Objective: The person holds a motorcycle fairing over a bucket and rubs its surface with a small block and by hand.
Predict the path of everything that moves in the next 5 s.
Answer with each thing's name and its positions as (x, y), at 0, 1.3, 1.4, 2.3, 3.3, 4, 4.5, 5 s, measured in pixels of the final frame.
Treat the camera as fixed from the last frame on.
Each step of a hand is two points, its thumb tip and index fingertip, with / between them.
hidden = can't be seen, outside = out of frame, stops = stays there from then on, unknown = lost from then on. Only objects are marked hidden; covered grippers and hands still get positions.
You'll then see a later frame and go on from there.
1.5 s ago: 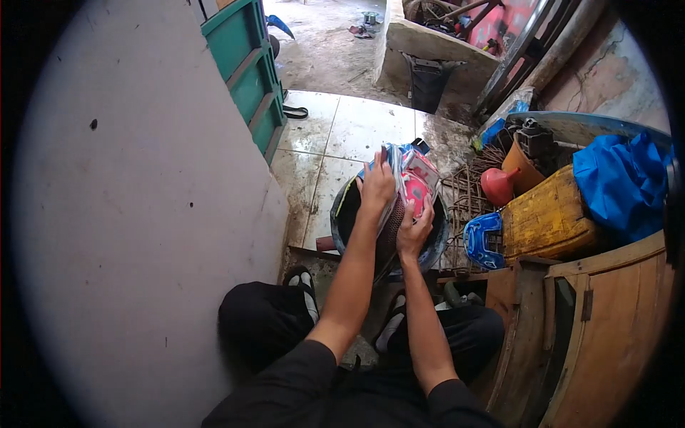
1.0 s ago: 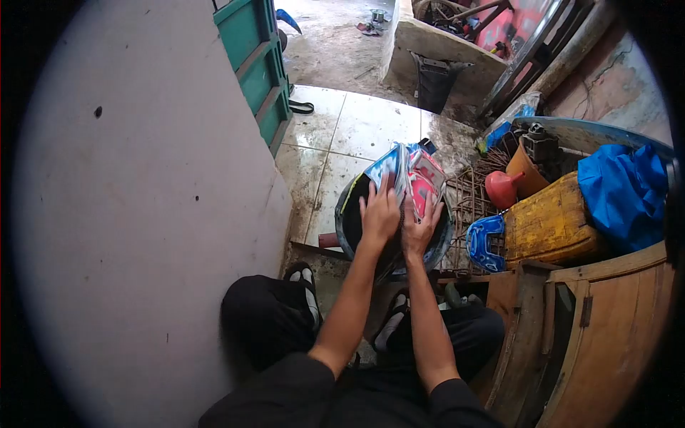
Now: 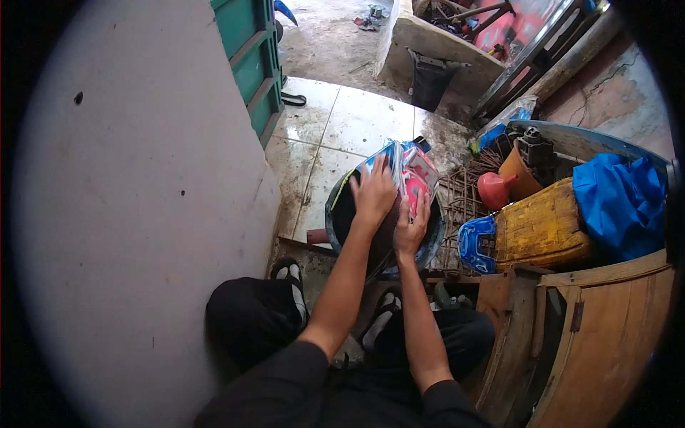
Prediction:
small grey sanding block: (382, 162) (390, 146) (384, 174) (380, 186) (372, 154) (368, 169) (368, 160) (377, 179)
left hand: (387, 167)/(381, 151) (394, 155)/(391, 149) (395, 185)/(389, 168) (387, 194)/(379, 177) (380, 166)/(371, 153) (377, 173)/(368, 161) (376, 167)/(369, 165) (383, 185)/(373, 177)

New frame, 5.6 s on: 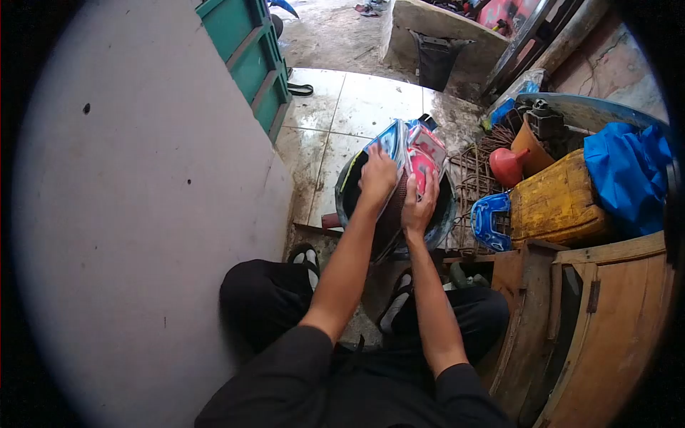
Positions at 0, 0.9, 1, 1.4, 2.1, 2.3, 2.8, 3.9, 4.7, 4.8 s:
small grey sanding block: (378, 149) (372, 139) (379, 150) (375, 147) (377, 143) (387, 172) (379, 154) (386, 161) (385, 166) (383, 160)
left hand: (385, 153)/(372, 144) (378, 142)/(368, 137) (384, 154)/(375, 149) (386, 154)/(377, 148) (384, 153)/(375, 148) (397, 176)/(383, 161) (385, 160)/(379, 151) (394, 165)/(383, 157) (392, 172)/(381, 161) (391, 167)/(380, 154)

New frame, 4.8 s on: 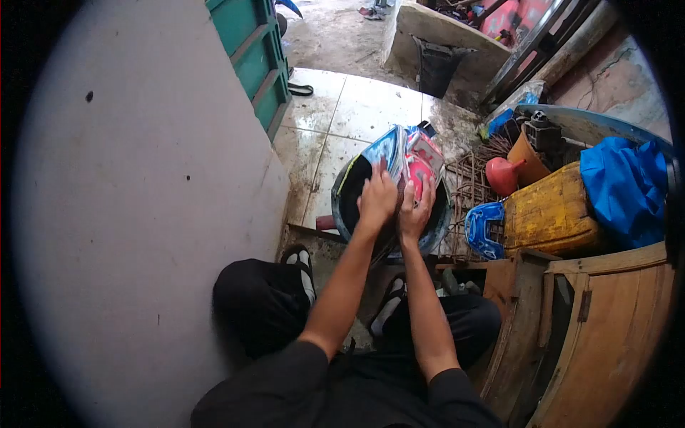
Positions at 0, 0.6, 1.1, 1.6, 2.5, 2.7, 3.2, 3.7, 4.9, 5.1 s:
small grey sanding block: (381, 165) (372, 149) (379, 175) (383, 165) (379, 153) (378, 152) (370, 176) hidden hidden hidden
left hand: (389, 172)/(379, 159) (379, 155)/(371, 150) (384, 181)/(376, 169) (389, 174)/(377, 164) (388, 163)/(379, 149) (387, 162)/(379, 147) (373, 186)/(367, 179) (378, 189)/(377, 195) (394, 164)/(384, 148) (395, 145)/(382, 132)

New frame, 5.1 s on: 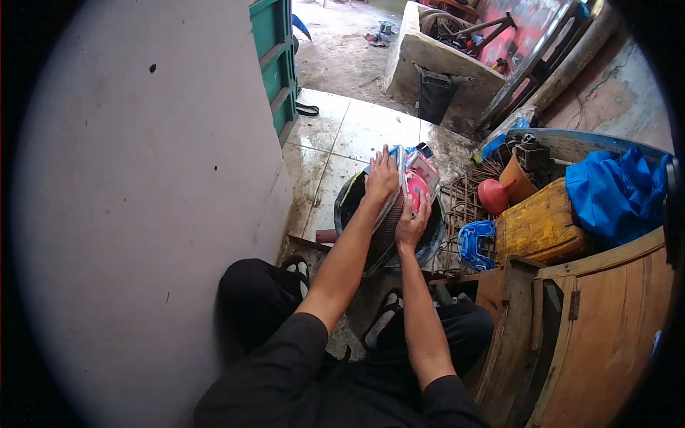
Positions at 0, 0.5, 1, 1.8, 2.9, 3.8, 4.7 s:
left hand: (396, 163)/(384, 151) (394, 167)/(388, 157) (391, 177)/(384, 167) (392, 176)/(384, 168) (390, 182)/(386, 173) (390, 175)/(385, 167) (388, 157)/(384, 150)

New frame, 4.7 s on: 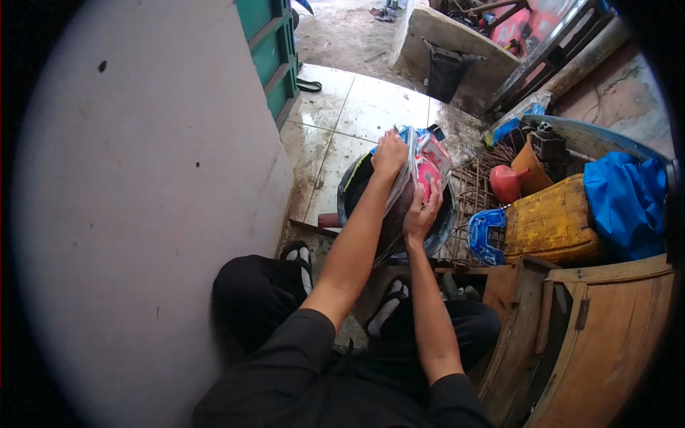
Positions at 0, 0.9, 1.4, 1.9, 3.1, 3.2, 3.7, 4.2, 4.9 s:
small grey sanding block: hidden hidden hidden hidden (388, 180) (381, 206) (375, 210) (366, 214) (370, 198)
left hand: (397, 139)/(392, 131) (391, 146)/(386, 141) (398, 173)/(394, 159) (398, 167)/(393, 152) (394, 189)/(393, 173) (386, 213)/(387, 195) (377, 222)/(377, 204) (377, 222)/(375, 203) (376, 202)/(378, 194)

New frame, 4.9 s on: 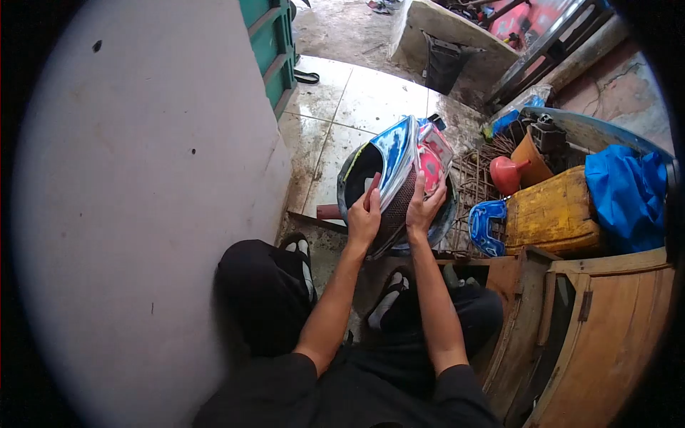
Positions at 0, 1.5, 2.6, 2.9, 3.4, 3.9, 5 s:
small grey sanding block: (371, 187) (364, 216) (392, 177) (383, 197) (409, 157) (415, 148) (417, 141)
left hand: (377, 191)/(379, 184) (372, 229)/(373, 211) (403, 192)/(402, 174) (392, 213)/(393, 195) (420, 172)/(416, 153) (426, 161)/(420, 143) (424, 153)/(419, 137)
right hand: (422, 178)/(443, 177) (420, 165)/(436, 158) (424, 170)/(435, 158) (428, 171)/(436, 160) stops

